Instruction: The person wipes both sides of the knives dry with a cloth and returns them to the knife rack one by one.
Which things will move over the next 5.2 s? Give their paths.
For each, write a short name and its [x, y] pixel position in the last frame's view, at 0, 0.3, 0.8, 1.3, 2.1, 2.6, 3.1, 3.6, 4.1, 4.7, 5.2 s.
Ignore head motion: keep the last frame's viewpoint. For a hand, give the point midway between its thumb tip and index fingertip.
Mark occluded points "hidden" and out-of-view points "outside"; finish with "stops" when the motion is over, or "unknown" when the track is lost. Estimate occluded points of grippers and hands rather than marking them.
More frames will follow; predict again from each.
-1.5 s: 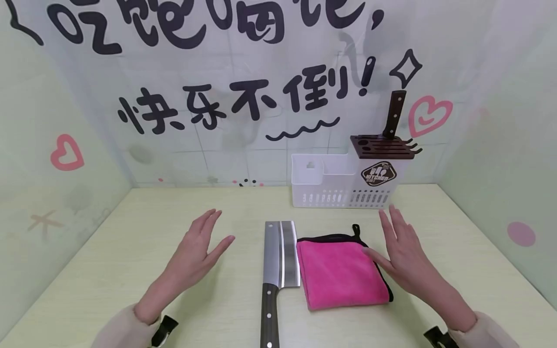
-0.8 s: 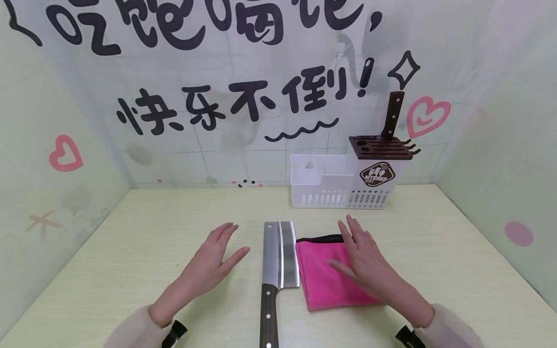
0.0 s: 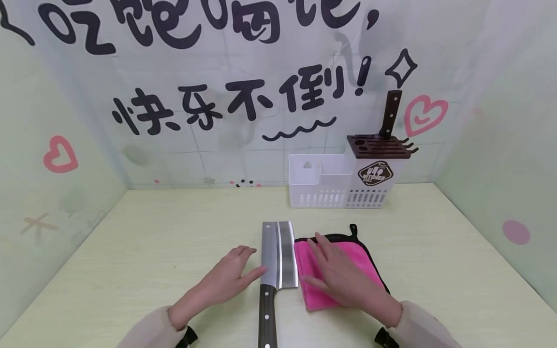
steel cleaver with dark wooden handle: [277, 270] [277, 270] [277, 270] [277, 270] [277, 270] [276, 269] [276, 267] [275, 267] [275, 266] [276, 261] [279, 258]
left hand: [253, 258] [259, 267] [264, 279] [263, 286] [263, 289] [262, 288] [264, 288] [262, 287] [261, 285] [262, 271] [266, 270]
right hand: [298, 258] [292, 262] [283, 274] [276, 288] [265, 292] [261, 296] [261, 299] [263, 301] [263, 305] [261, 291] [264, 293]

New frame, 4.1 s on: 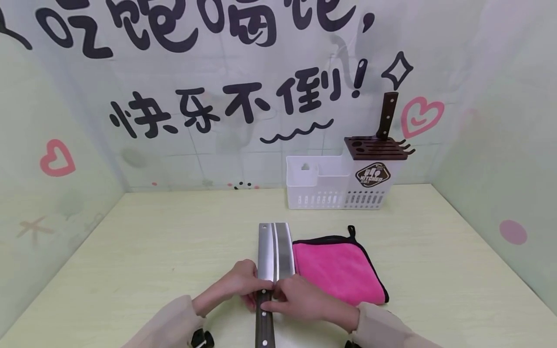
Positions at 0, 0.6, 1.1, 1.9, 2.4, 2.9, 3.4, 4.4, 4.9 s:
steel cleaver with dark wooden handle: [273, 269] [274, 263] [278, 261] [284, 241] [289, 230] [289, 223] [289, 219] [282, 219] [284, 218]
left hand: [259, 288] [261, 273] [265, 272] [277, 262] [280, 249] [275, 242] [274, 238] [267, 235] [268, 232]
right hand: [262, 308] [259, 294] [262, 296] [271, 282] [273, 272] [272, 268] [269, 265] [284, 253] [280, 261]

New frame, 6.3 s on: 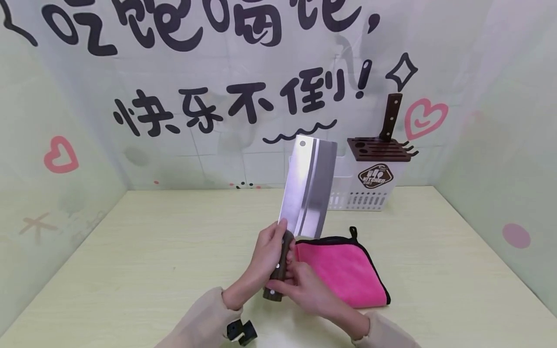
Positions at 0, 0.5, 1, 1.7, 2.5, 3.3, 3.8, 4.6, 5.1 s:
steel cleaver with dark wooden handle: [301, 211] [298, 213] [287, 209] [282, 213] [284, 214] [286, 213] [283, 212] [279, 211] [278, 212]
pink cloth with black trim: [340, 275] [340, 275] [340, 275] [340, 275] [338, 274] [334, 259] [333, 258] [335, 242] [344, 219]
left hand: [282, 228] [277, 228] [267, 224] [261, 227] [263, 228] [265, 225] unknown
right hand: [259, 280] [258, 281] [284, 270] [323, 286] [317, 276] [316, 254] [315, 252] [320, 229] [332, 208]

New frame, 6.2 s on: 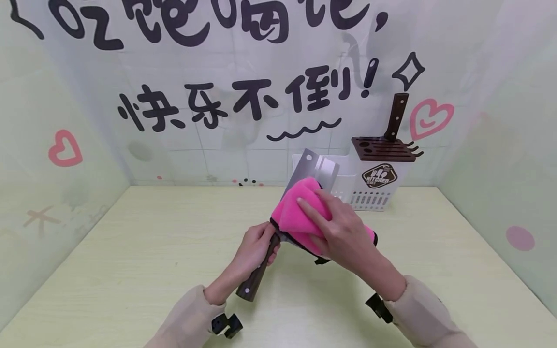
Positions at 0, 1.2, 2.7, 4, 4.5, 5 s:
pink cloth with black trim: [313, 220] [312, 230] [325, 213] [335, 192] [333, 192] [322, 201]
right hand: [294, 218] [281, 227] [295, 210] [309, 180] [307, 179] [290, 196]

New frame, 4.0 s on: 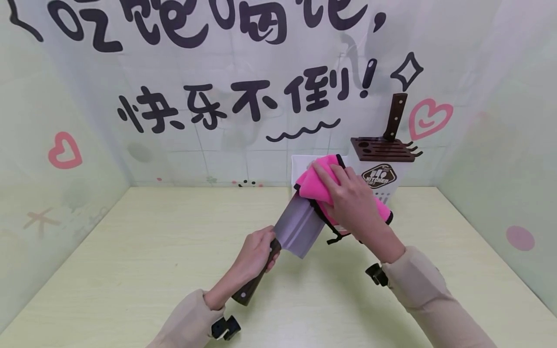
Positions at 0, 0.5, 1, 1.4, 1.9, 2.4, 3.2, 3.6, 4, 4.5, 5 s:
steel cleaver with dark wooden handle: [299, 224] [300, 224] [297, 220] [297, 213] [297, 209] [296, 208] [292, 205] stops
pink cloth with black trim: [334, 192] [332, 192] [320, 202] [312, 207] [308, 211] [306, 215] [305, 220] [306, 227] [317, 228] [321, 231] [324, 224]
left hand: [268, 240] [269, 238] [268, 233] [269, 226] [269, 225] [268, 223] [265, 220] stops
right hand: [308, 181] [306, 180] [288, 196] [280, 206] [280, 209] [278, 212] [281, 217] [283, 222] [287, 224] [289, 229] [294, 225]

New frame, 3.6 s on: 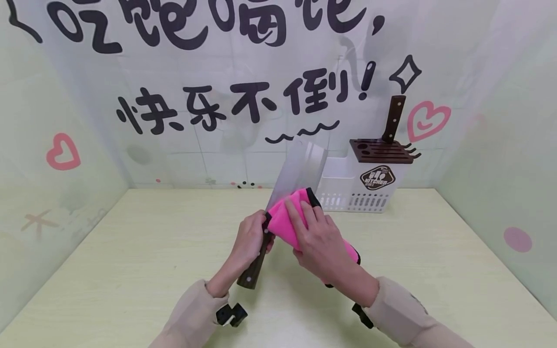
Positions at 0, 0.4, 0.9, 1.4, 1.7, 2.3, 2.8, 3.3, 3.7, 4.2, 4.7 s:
steel cleaver with dark wooden handle: [288, 206] [286, 205] [287, 203] [289, 206] [291, 207] [291, 210] [292, 213] [294, 217] [296, 219] stops
pink cloth with black trim: [305, 228] [316, 230] [320, 232] [323, 226] [324, 222] [325, 216] [329, 208] [336, 199] [340, 197] [339, 198] [335, 201]
left hand: [262, 222] [259, 221] [260, 222] [260, 223] [261, 224] [261, 226] [261, 228] [262, 231] [263, 232] stops
right hand: [283, 224] [286, 226] [289, 230] [293, 226] [296, 222] [299, 216] [305, 206] [318, 192] [323, 187] [321, 186] [315, 194]

